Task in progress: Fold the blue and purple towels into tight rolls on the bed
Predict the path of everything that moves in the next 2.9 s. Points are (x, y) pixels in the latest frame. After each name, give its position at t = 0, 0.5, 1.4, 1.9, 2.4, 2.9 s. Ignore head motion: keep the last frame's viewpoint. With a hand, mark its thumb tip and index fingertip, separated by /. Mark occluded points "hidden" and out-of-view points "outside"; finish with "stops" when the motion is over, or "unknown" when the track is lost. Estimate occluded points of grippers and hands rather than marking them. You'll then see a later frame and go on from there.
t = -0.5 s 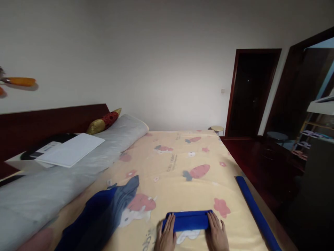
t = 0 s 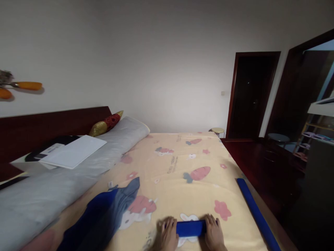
blue towel: (190, 228) (190, 225) (190, 225) (190, 224) (191, 216) (208, 235)
left hand: (175, 235)/(177, 220) (184, 238)/(189, 216) (175, 236)/(180, 217) (164, 234)/(172, 219) (175, 243)/(177, 225) outside/(191, 236)
right hand: (207, 233)/(202, 218) (193, 236)/(189, 216) (204, 229)/(201, 213) (212, 229)/(206, 214) (207, 206)/(202, 200) (212, 218)/(210, 210)

